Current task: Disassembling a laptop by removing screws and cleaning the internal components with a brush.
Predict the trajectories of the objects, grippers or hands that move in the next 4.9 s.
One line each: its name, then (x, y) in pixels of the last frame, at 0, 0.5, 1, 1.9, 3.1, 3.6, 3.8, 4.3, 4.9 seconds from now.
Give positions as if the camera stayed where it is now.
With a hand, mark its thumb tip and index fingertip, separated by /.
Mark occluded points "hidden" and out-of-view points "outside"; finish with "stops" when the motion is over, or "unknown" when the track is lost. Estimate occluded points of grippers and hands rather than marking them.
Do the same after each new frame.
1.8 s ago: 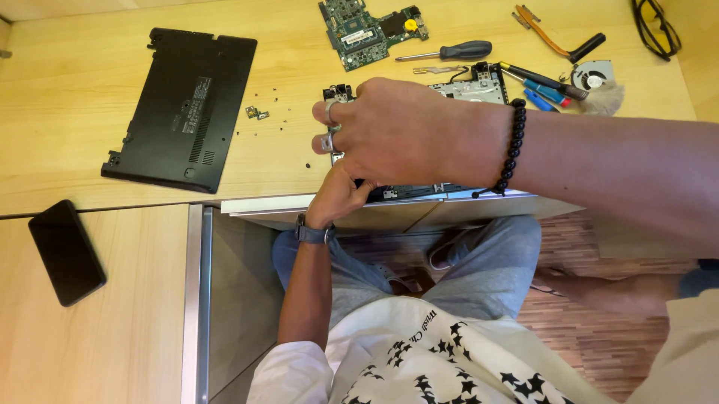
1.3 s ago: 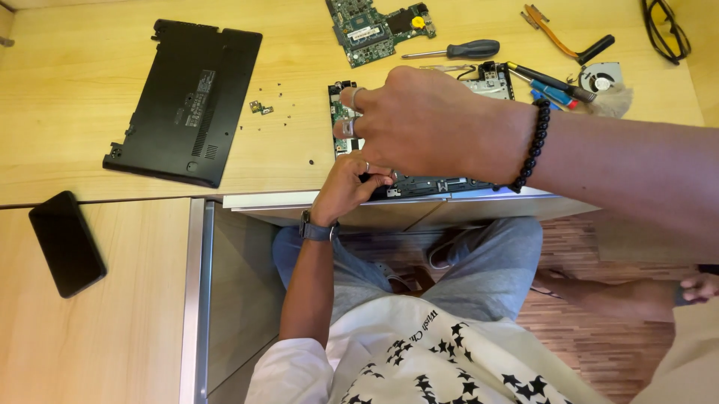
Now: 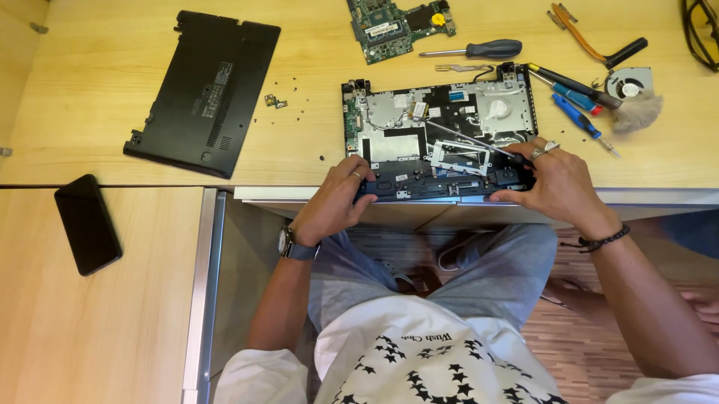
long black-handled screwdriver: (489, 147) (487, 146) (485, 150) (486, 151) (500, 154) (498, 151) (503, 150) (557, 138) (470, 221)
small black speaker module: (367, 187) (382, 174) (393, 174) (378, 191) (388, 161) stops
small black speaker module: (508, 176) (508, 176) (508, 176) (508, 176) (508, 170) (510, 171) (508, 172) (513, 185) (476, 205)
left hand: (375, 197)/(373, 182) (367, 169)/(384, 160) (386, 176)/(403, 162) (390, 200)/(383, 183) (400, 165)/(395, 151) (400, 164)/(395, 151) (400, 164)/(395, 151) stops
right hand: (491, 200)/(508, 149) (492, 199)/(507, 150) (491, 200)/(507, 154) (491, 198)/(507, 153) (520, 171)/(517, 153) (520, 174)/(520, 158) (521, 174)/(521, 159) (555, 161)/(550, 158) (460, 222)/(483, 212)

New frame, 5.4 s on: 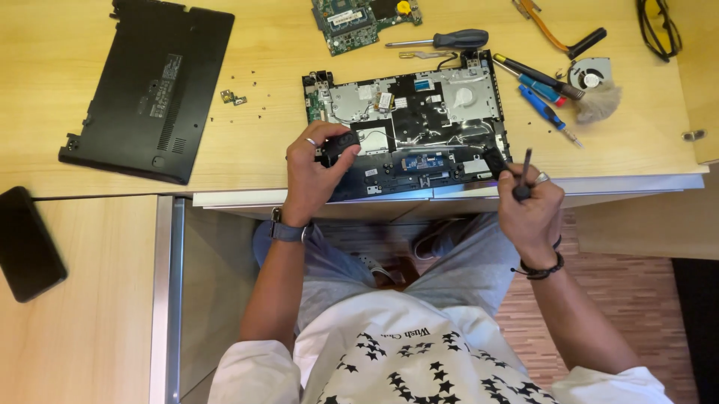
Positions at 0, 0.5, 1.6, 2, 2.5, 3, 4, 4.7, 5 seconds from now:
long black-handled screwdriver: (524, 180) (616, 79) (576, 45) (586, 42) (536, 79) (542, 132) stops
silver metal bracket frame: hidden hidden hidden (400, 81) (329, 68) (391, 93) (419, 101) (403, 85) (387, 75)
small black speaker module: (340, 143) (328, 128) hidden hidden (415, 161) (409, 196) (409, 196) hidden hidden
small black speaker module: (494, 162) (510, 107) (472, 96) (462, 98) (448, 101) (434, 103) (506, 91) (424, 109) hidden
left hand: (358, 146)/(349, 132) (342, 125)/(335, 113) (431, 157)/(419, 72) (396, 85)/(419, 62) (302, 55)/(383, 49) (365, 53)/(470, 56) (405, 87)/(432, 113) (374, 73)/(415, 87) (359, 79)/(416, 72)
right hand: (512, 174)/(504, 174) (530, 107)/(530, 110) (491, 86)/(484, 80) (530, 80)/(518, 73) (526, 126)/(530, 93) (437, 140)/(447, 85) (510, 94)/(505, 97) (544, 102)/(549, 92) (553, 92)/(565, 67)

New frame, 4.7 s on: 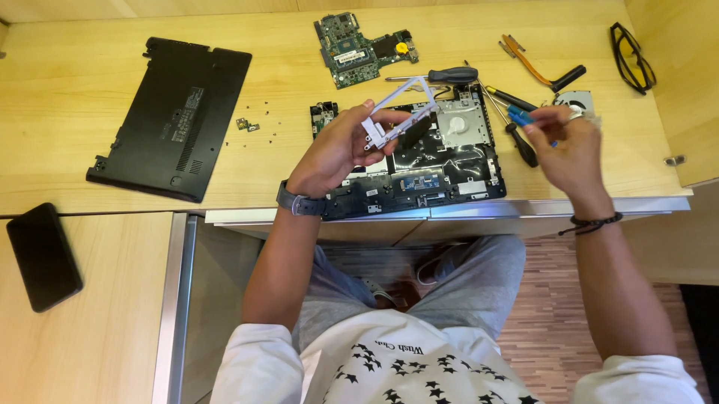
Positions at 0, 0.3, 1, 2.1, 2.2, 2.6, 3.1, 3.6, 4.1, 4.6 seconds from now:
silver metal bracket frame: (398, 112) (383, 105) (393, 152) (392, 141) (395, 141) (394, 127) (393, 130) (390, 133) (394, 138) (399, 143)
brush with black and yellow handle: (520, 103) (539, 111) (438, 124) (452, 115) (455, 111) (425, 170) (438, 156) (433, 158) (437, 159) (441, 156)
left hand: (369, 101)/(407, 114) (357, 107)/(408, 101) (382, 136)/(409, 146) (372, 139)/(405, 139) (372, 138)/(408, 137) (371, 136)/(404, 130) (382, 141)/(402, 125) (376, 142)/(401, 124) (392, 153)/(406, 127) (403, 167)/(411, 136)
right hand: (527, 128)/(531, 119) (537, 119)/(547, 97) (434, 133)/(445, 119) (445, 122)/(452, 120) (448, 121)/(453, 122) (419, 170)/(425, 166) (418, 170)/(420, 166) (410, 170)/(412, 177) (420, 174)/(414, 178) (418, 164)/(420, 156)

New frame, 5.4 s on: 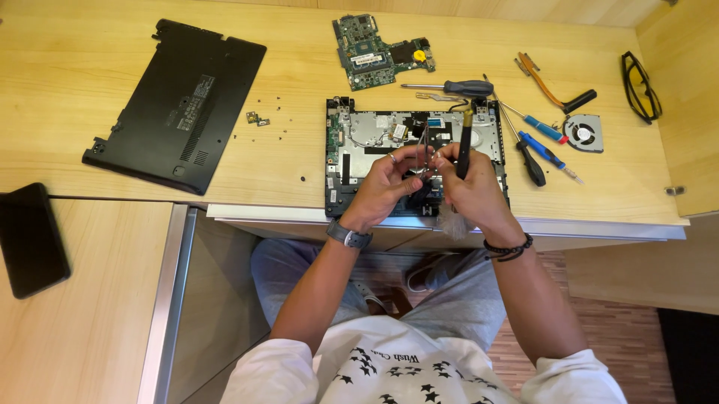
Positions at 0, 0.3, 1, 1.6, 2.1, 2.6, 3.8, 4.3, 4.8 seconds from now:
silver metal bracket frame: (426, 151) (423, 151) (392, 145) (404, 166) (397, 208) (412, 215) (409, 208) (402, 232) (412, 228)
brush with black and yellow handle: (462, 168) (481, 160) (528, 114) (442, 193) (474, 193) (481, 226) (460, 254) (481, 243) (489, 248)
small black speaker module: (422, 189) (433, 180) (466, 136) (451, 135) stops
small black speaker module: hidden (418, 125) (477, 144) (474, 137) stops
left hand: (428, 181)/(428, 147) (428, 180)/(429, 148) (390, 161)/(400, 129) (372, 175)/(388, 147) (383, 198)/(397, 166) (394, 209)/(413, 181) (389, 219)/(402, 187) (392, 226)/(402, 195) (402, 227)/(412, 193)
right hand: (440, 163)/(430, 168) (456, 150)/(447, 153) (497, 105)/(493, 105) (431, 178)/(421, 178) (452, 189)/(449, 178) (469, 217)/(475, 202) (455, 241)/(441, 238) (478, 227)/(456, 219) (486, 231)/(470, 217)

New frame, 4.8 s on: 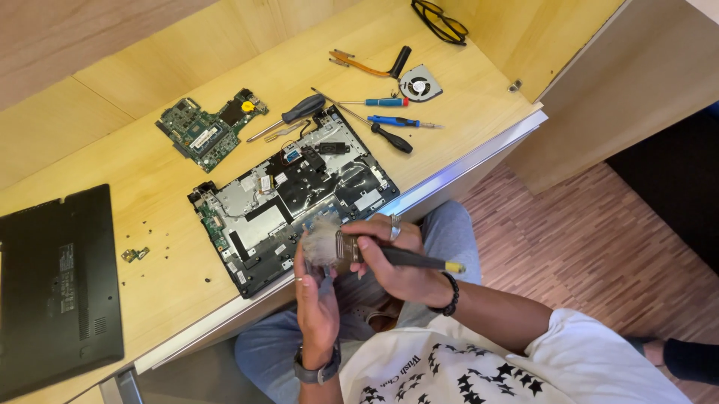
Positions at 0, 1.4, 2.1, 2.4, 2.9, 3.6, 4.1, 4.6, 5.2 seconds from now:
silver metal bracket frame: (316, 267) (299, 268) (305, 272) (294, 267) (296, 272) (297, 261) (305, 282) (303, 268) (294, 266)
brush with black and yellow handle: (371, 252) (361, 290) (370, 242) (360, 295) (360, 247) (355, 282) (358, 259) (354, 299) (353, 296)
left hand: (300, 276)/(301, 234) (282, 285)/(293, 237) (287, 286)/(297, 239) (275, 281)/(284, 234) (279, 283)/(289, 236) (278, 287)/(290, 241) (283, 284)/(290, 241) (280, 286)/(289, 239) (275, 287)/(284, 241)
right hand: (357, 241)/(341, 236) (346, 275)/(334, 281) (360, 243)/(345, 234) (342, 292)/(334, 298) (349, 255)/(332, 246) (340, 279)/(329, 281) (348, 264)/(332, 257) (335, 291)/(325, 298) (334, 294)/(327, 305)

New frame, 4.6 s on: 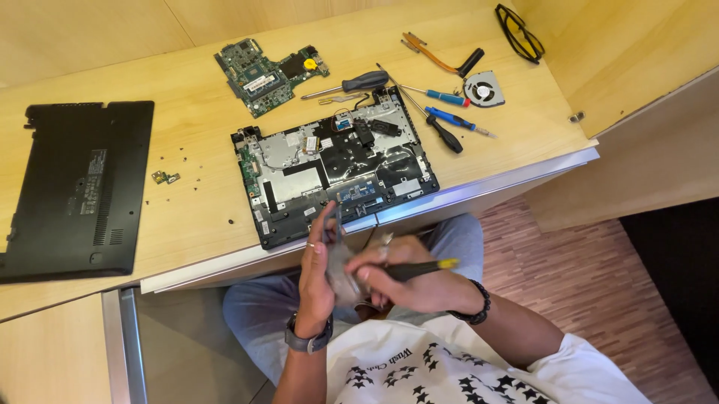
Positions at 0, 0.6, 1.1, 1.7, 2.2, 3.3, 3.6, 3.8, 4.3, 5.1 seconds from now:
silver metal bracket frame: (335, 233) (327, 229) (329, 252) (333, 237) (335, 235) (337, 249) (330, 239) (335, 258) (329, 248) (328, 249)
brush with black and yellow handle: (384, 275) (384, 271) (400, 238) (386, 254) (386, 275) (386, 266) (370, 291) (382, 268) (409, 239) (393, 256)
left hand: (311, 244)/(326, 203) (307, 244)/(321, 203) (311, 246)/(326, 203) (314, 244)/(327, 204) (316, 241)/(332, 201) (314, 240)/(345, 207) (295, 247)/(329, 204) (298, 268)/(335, 209) (312, 279)/(331, 207) (288, 255)/(334, 210)
right hand: (367, 263)/(355, 267) (367, 264)/(356, 273) (389, 234)/(368, 231) (371, 247)/(361, 249) (366, 264)/(354, 269) (374, 257)/(360, 251) (359, 288)/(347, 276) (367, 265)/(355, 259) (400, 234)/(389, 224) (379, 248)/(368, 252)

